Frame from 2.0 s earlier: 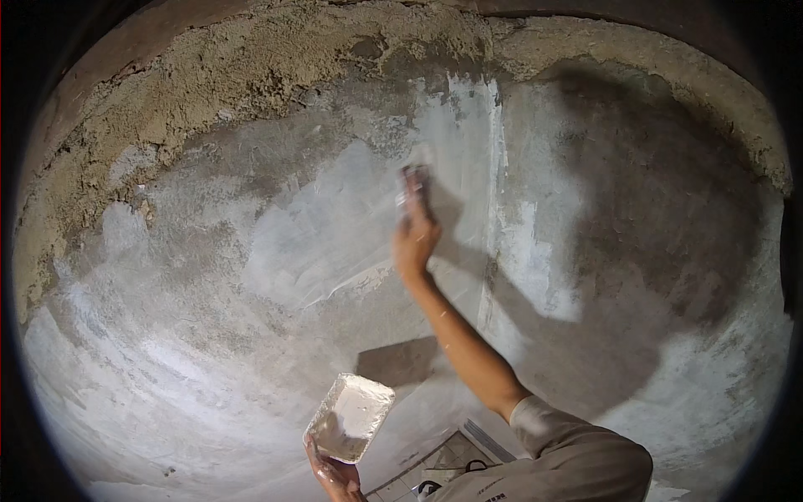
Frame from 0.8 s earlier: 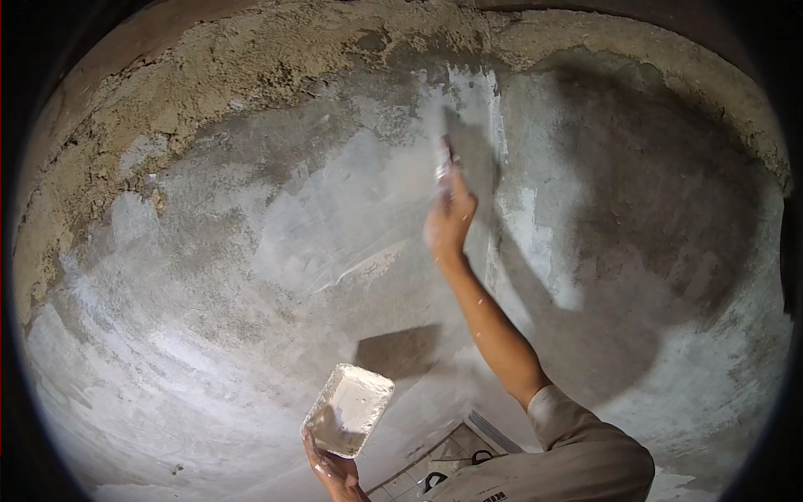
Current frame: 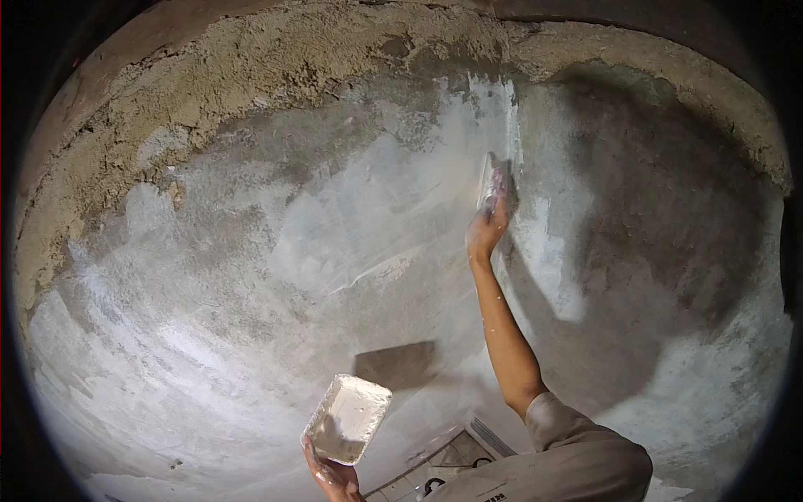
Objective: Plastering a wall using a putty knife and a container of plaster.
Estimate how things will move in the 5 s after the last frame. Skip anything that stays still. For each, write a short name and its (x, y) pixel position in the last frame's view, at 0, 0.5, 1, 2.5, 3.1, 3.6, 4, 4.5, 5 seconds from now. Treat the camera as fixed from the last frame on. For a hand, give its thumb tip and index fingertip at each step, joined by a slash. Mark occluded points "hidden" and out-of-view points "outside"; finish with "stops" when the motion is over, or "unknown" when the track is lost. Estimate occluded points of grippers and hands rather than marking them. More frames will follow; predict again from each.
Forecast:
red putty knife: (491, 179) (427, 193) (365, 183) (449, 208) (441, 274) (368, 295) (439, 301) (346, 343) (350, 413)
rectangular plaster container: (348, 419) (353, 411) (348, 412) (337, 431) (328, 438) (321, 450) (321, 449) (324, 447) (331, 448)
left hand: (304, 441)/(315, 423) (307, 430)/(319, 414) (305, 433)/(318, 416) (296, 454)/(306, 434) (297, 474)/(296, 441) (291, 480)/(293, 456) (288, 477)/(294, 455) (289, 474)/(295, 454) (296, 466)/(302, 457)
right hand: (484, 204)/(490, 186) (439, 226)/(436, 210) (384, 227)/(376, 190) (441, 238)/(447, 205) (430, 305)/(430, 296) (366, 330)/(357, 304) (429, 322)/(428, 316) (361, 369)/(345, 350) (365, 400)/(356, 397)

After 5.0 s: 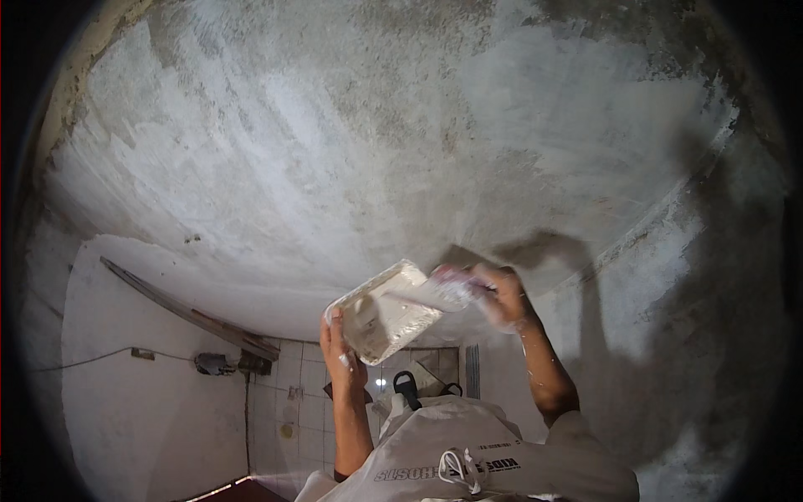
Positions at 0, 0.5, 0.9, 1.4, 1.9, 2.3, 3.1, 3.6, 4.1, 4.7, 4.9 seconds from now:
red putty knife: (442, 291) (415, 345) (428, 347) (454, 307) (614, 100) outside (664, 72) (450, 44) (617, 40) (695, 109) (617, 75)
rectangular plaster container: (384, 312) (398, 327) (409, 335) (436, 338) (450, 335) (424, 314) (412, 316) (413, 315) (406, 312) (425, 313) (416, 313)
left hand: (334, 312)/(345, 305) (353, 313)/(365, 310) (365, 318)/(375, 316) (390, 318)/(397, 314) (403, 320)/(407, 315) (376, 299)/(382, 294) (367, 296)/(376, 291) (370, 291)/(379, 287) (363, 289)/(375, 287) (383, 287)/(394, 287) (374, 288)/(385, 286)
right hand: (468, 287)/(459, 278) (429, 340)/(412, 335) (443, 343)/(426, 339) (471, 299)/(458, 296) (629, 138)/(632, 122) (531, 21)/outside (649, 88)/(655, 73) (482, 79)/(480, 61) (591, 75)/(613, 34) (670, 124)/(686, 105) (594, 103)/(617, 70)

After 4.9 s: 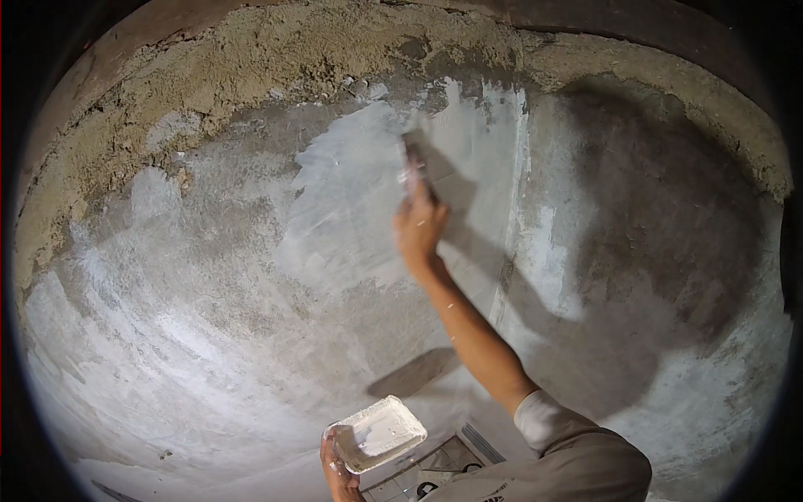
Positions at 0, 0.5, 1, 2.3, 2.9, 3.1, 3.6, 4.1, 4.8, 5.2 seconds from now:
red putty knife: (415, 161) (329, 187) (333, 139) (150, 324) (466, 147) (351, 190) (460, 188) (325, 238) (463, 150) (259, 292)
rectangular plaster container: (376, 434) (373, 441) (363, 444) (359, 464) (361, 458) (363, 456) (362, 456) (359, 456) (352, 460) (349, 465)
left hand: (331, 433)/(339, 427) (324, 444)/(332, 437) (315, 448)/(325, 440) (315, 477)/(322, 466) (314, 465)/(323, 456) (316, 463)/(324, 453) (315, 462)/(323, 453) (312, 463)/(319, 453) (306, 469)/(315, 460) (303, 474)/(312, 463)
right hand: (409, 197)/(412, 158) (363, 229)/(357, 199) (346, 189)/(322, 151) (191, 349)/(165, 323) (469, 169)/(473, 138) (355, 241)/(335, 203) (457, 230)/(464, 209) (346, 277)/(326, 247) (452, 190)/(460, 162) (299, 313)/(273, 290)

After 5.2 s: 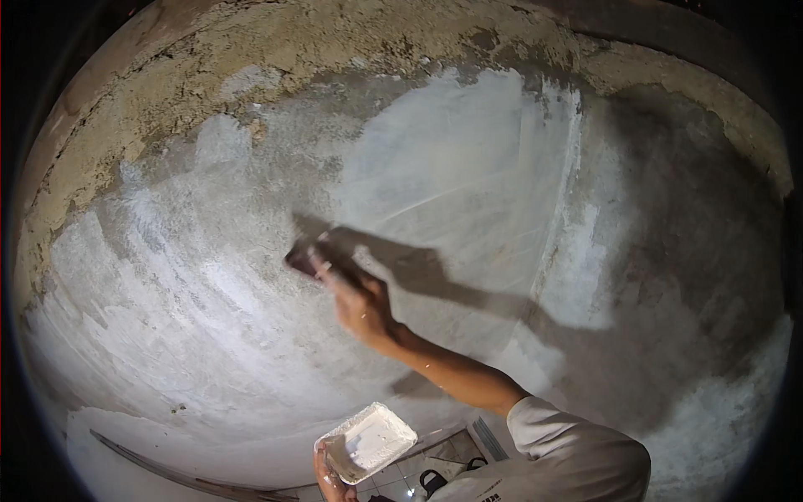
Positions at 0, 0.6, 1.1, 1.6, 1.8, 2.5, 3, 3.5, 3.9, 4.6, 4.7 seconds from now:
red putty knife: (311, 254) (552, 128) (326, 202) (489, 179) (484, 172) (519, 167) (383, 227) (345, 206) (507, 209) (430, 281) (498, 239)
right hand: (348, 280)/(326, 253) (542, 155)/(552, 138) (342, 248)/(329, 215) (479, 220)/(483, 199) (468, 216)/(475, 184) (502, 195)/(515, 172) (411, 267)/(404, 243) (355, 253)/(339, 222) (492, 241)/(496, 222) (428, 302)/(422, 304) (485, 261)/(484, 254)

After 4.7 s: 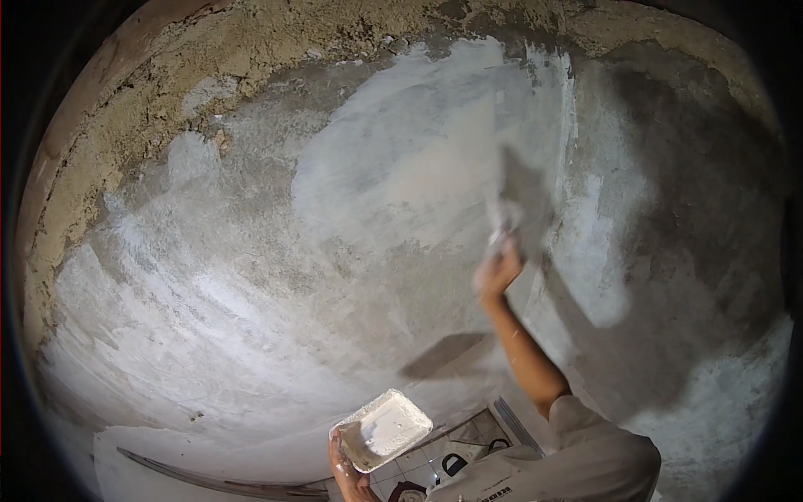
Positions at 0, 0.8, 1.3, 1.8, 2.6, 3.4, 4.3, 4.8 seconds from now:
red putty knife: (499, 218) (470, 253) (382, 298) (437, 207) (469, 149) (508, 168) (452, 377) (451, 411)
rectangular plaster container: (383, 430) (375, 437) (374, 443) (383, 449) (385, 449) (409, 455) (409, 424) (418, 420)
left hand: (332, 436)/(342, 427) (329, 443)/(338, 434) (328, 450)/(339, 441) (337, 458)/(344, 449) (341, 463)/(346, 453) (368, 473)/(372, 463) (395, 451)/(385, 444) (397, 452)/(392, 444)
right hand: (487, 243)/(485, 235) (470, 272)/(466, 269) (397, 320)/(382, 310) (445, 251)/(435, 228) (466, 199)/(464, 171) (497, 220)/(493, 198) (468, 382)/(465, 375) (465, 407)/(463, 404)

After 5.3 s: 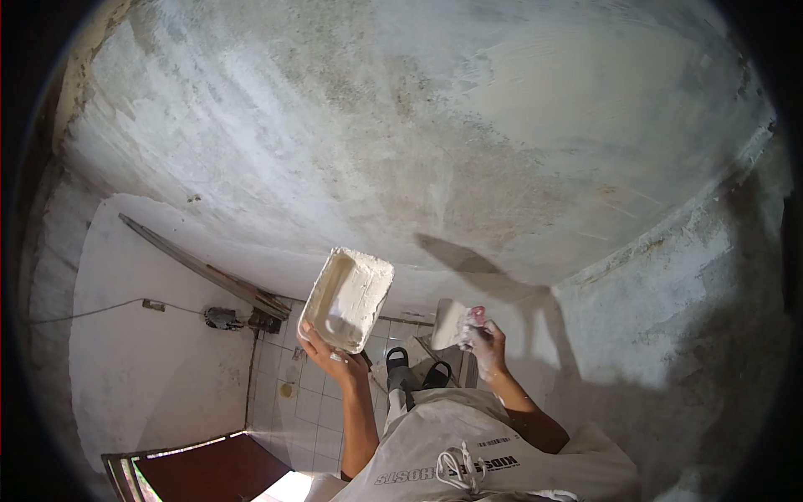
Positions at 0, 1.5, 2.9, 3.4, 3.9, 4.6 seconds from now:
red putty knife: (458, 325) (399, 310) (393, 338) (394, 344) (402, 346) (406, 335)
rectangular plaster container: (346, 300) (412, 333) (393, 338) (390, 338) (390, 337) (394, 331)
left hand: (319, 330)/(312, 319) (364, 310)/(380, 302) (343, 317)/(362, 313) (338, 313)/(356, 311) (338, 315)/(353, 316) (345, 319)/(358, 322)
right hand: (471, 329)/(470, 325) (422, 317)/(407, 307) (418, 336)/(399, 335) (421, 342)/(402, 336) (419, 346)/(408, 334) (427, 336)/(412, 324)

